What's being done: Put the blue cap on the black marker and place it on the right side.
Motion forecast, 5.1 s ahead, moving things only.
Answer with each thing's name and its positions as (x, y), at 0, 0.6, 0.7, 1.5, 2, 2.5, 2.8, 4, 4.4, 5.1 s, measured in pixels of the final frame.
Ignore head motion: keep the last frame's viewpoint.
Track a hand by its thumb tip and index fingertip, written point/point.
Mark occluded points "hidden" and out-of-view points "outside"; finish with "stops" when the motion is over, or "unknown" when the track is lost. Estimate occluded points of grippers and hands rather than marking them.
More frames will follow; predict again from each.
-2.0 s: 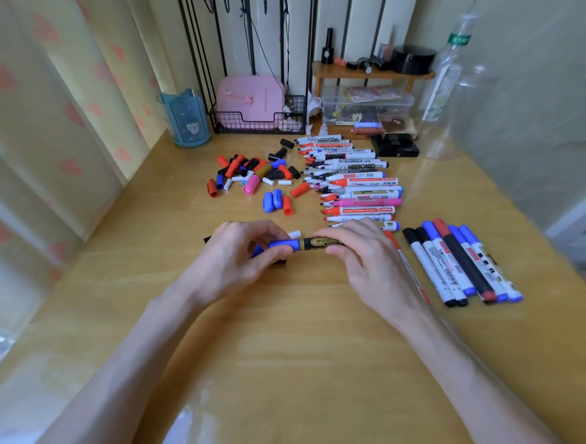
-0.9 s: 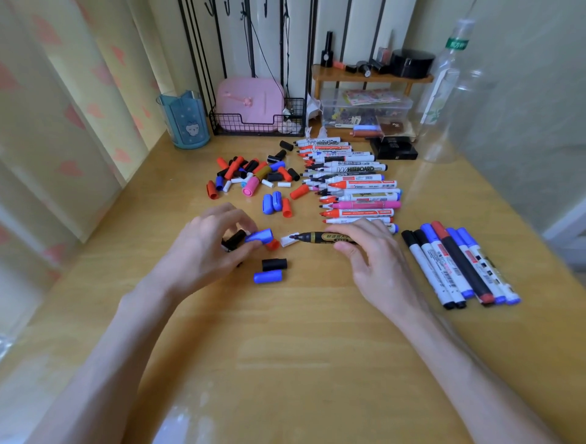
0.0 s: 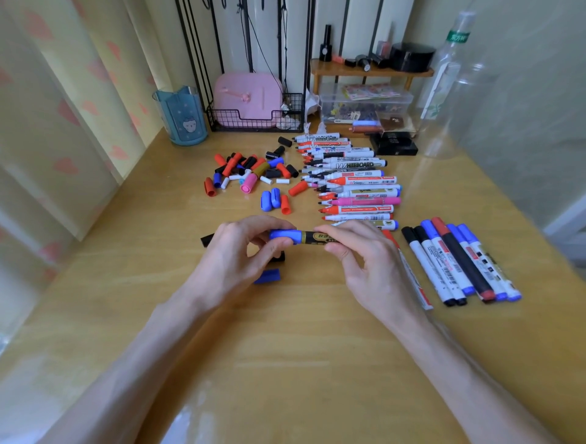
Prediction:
black marker with gold label: (322, 238) (329, 229) (329, 228) (328, 225) (316, 240) (314, 242) (314, 237) (334, 223) (323, 230) (315, 244)
blue marker cap: (286, 237) (258, 246) stops
blue marker cap: (266, 200) (266, 200) (266, 200) (260, 210) (275, 242) (275, 242) (256, 230) (249, 234) stops
blue marker cap: (276, 198) (276, 198) (276, 198) (276, 198) (276, 198) (276, 198) (276, 198) (275, 196) (266, 233) (275, 244)
left hand: (288, 240)/(293, 233) (260, 245)/(263, 234) (255, 222)/(257, 218) (260, 217)/(266, 205) (278, 249)/(281, 237) (283, 247)/(287, 239) (260, 234)/(261, 227) (274, 200)/(271, 193) (269, 239)/(271, 230) (278, 250)/(280, 242)
right hand: (334, 244)/(320, 226) (341, 237)/(331, 217) (341, 235)/(332, 215) (342, 233)/(332, 214) (330, 244)/(314, 228) (333, 249)/(314, 227) (328, 244)/(317, 226) (347, 232)/(338, 213) (336, 238)/(326, 220) (321, 249)/(310, 231)

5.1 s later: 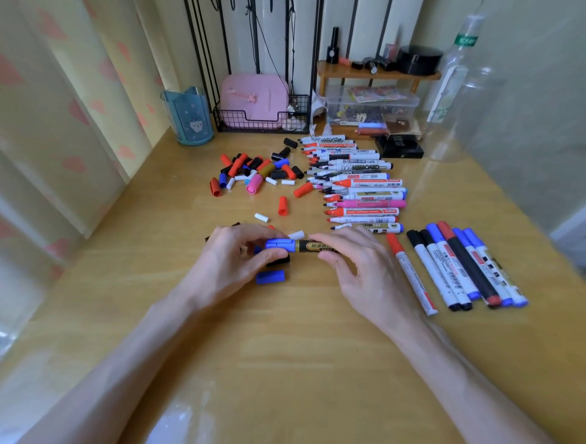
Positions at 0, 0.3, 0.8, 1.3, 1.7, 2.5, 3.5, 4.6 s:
black marker with gold label: (320, 246) (321, 248) (332, 236) (334, 233) (333, 233) (322, 239) (314, 249) (329, 236)
blue marker cap: (280, 245) (280, 247) (250, 253) stops
short blue marker cap: (223, 180) (223, 180) (223, 180) (223, 180) (228, 182) (252, 230) (276, 248) (232, 206)
left hand: (283, 251)/(285, 244) (286, 250)/(286, 242) (260, 251)/(262, 236) (217, 192)/(220, 183) (226, 189)/(225, 178) (259, 236)/(262, 228) (282, 251)/(283, 248) (227, 235)/(227, 231)
right hand: (325, 251)/(315, 233) (326, 254)/(313, 236) (342, 244)/(332, 226) (342, 242)/(334, 222) (344, 241)/(336, 223) (330, 245)/(321, 229) (326, 255)/(313, 236) (338, 244)/(328, 227)

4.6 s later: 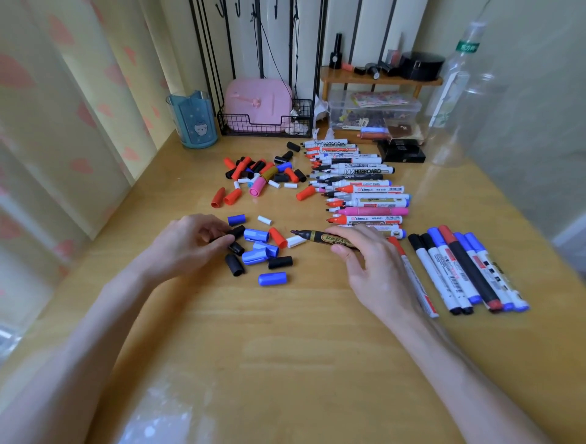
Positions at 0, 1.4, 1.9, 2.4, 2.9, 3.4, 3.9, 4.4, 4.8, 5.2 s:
black marker with gold label: (331, 239) (314, 250) (330, 241) (347, 223) (349, 221) (343, 222) (328, 234) (329, 233) stops
black marker cap: (235, 233) (270, 244) (223, 240) hidden hidden hidden hidden hidden hidden hidden
black marker cap: (281, 178) (281, 178) (281, 178) (281, 178) (281, 191) (281, 206) (275, 226) (275, 224) (274, 224) (263, 223)
left hand: (230, 237)/(230, 233) (267, 248)/(272, 242) (222, 230)/(223, 228) (265, 182)/(263, 176) (282, 178)/(279, 168) (283, 209)/(289, 203) (273, 225)/(264, 224) (274, 223)/(267, 223) (276, 223)/(268, 222) (269, 220)/(264, 226)
right hand: (340, 246)/(330, 230) (324, 257)/(312, 238) (337, 248)/(328, 232) (355, 232)/(351, 213) (358, 231)/(355, 211) (354, 232)/(350, 214) (339, 241)/(331, 222) (340, 241)/(332, 221) stops

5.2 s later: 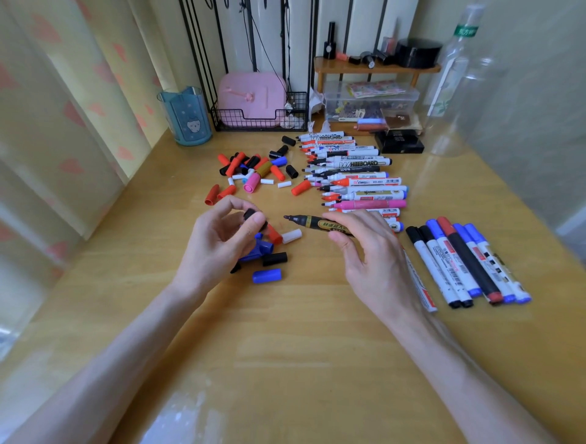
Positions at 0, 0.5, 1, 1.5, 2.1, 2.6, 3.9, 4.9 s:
black marker with gold label: (325, 224) (317, 236) (313, 240) (336, 224) (342, 218) (347, 215) (330, 233) (322, 250)
black marker cap: (255, 219) (271, 237) (276, 239) (250, 218) (259, 223) stops
blue marker cap: (278, 161) (278, 161) (278, 161) (278, 161) (278, 161) (281, 162) (260, 228) (277, 250)
left hand: (261, 216)/(256, 223) (282, 245)/(277, 237) (285, 243)/(280, 236) (250, 220)/(254, 209) (258, 180)/(260, 178) (281, 160)/(265, 158) (258, 237)/(261, 228) (276, 254)/(281, 243)
right hand: (338, 234)/(330, 213) (328, 241)/(317, 222) (334, 246)/(319, 225) (349, 233)/(340, 213) (355, 228)/(347, 208) (358, 224)/(353, 205) (328, 241)/(321, 222) (315, 259)/(310, 243)

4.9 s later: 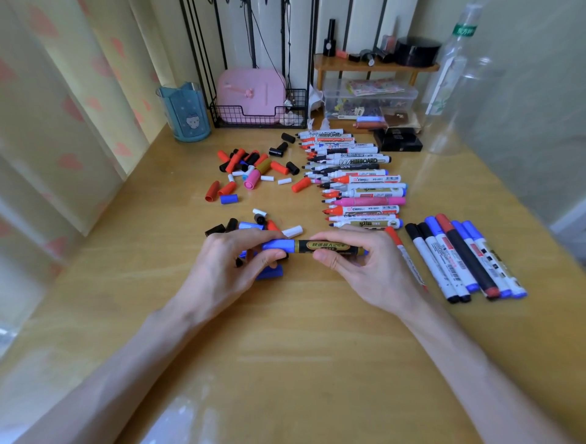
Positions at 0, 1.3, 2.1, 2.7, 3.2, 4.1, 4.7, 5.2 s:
black marker with gold label: (324, 246) (342, 224) (342, 223) (342, 223) (337, 228) (323, 232) (320, 237) (323, 237)
blue marker cap: (279, 246) (236, 228) stops
short blue marker cap: (244, 167) hidden hidden (252, 162) (231, 186) (259, 229) (274, 240) (272, 234)
left hand: (278, 250)/(283, 239) (234, 166)/(239, 157) (232, 165)/(236, 158) (242, 164)/(243, 158) (245, 194)/(248, 190) (261, 232)/(265, 227) (275, 246)/(279, 236) (274, 236)/(275, 230)
right hand: (317, 254)/(311, 239) (339, 227)/(339, 218) (338, 225)/(337, 216) (338, 225)/(337, 216) (333, 231)/(332, 220) (325, 241)/(321, 223) (319, 248)/(313, 229) (320, 244)/(317, 228)

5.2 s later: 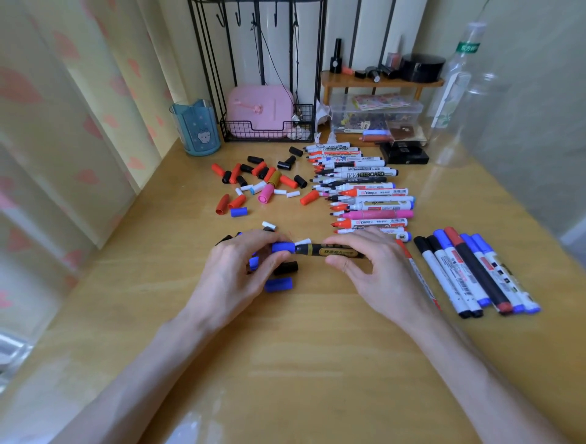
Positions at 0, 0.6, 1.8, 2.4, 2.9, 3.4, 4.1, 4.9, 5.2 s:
black marker with gold label: (332, 251) (346, 238) (324, 254) (326, 259) (327, 254) (335, 267) (437, 286) hidden hidden
blue marker cap: (278, 285) (278, 285) (281, 254) (286, 260) (286, 255) (292, 250) (417, 246) hidden hidden
short blue marker cap: (283, 248) (257, 233) stops
left hand: (285, 250)/(285, 243) (256, 236)/(262, 220) (284, 258)/(284, 251) (293, 262)/(292, 255) (284, 257)/(278, 271) (290, 255)/(297, 242) (332, 261)/(344, 253) (271, 262)/(274, 256) (271, 267)/(276, 258)
right hand: (330, 258)/(327, 242) (346, 244)/(346, 229) (329, 260)/(323, 241) (323, 265)/(316, 247) (327, 259)/(320, 242) (322, 270)/(325, 259) (416, 261)/(435, 252) (377, 250)/(376, 232) (364, 251)/(361, 235)

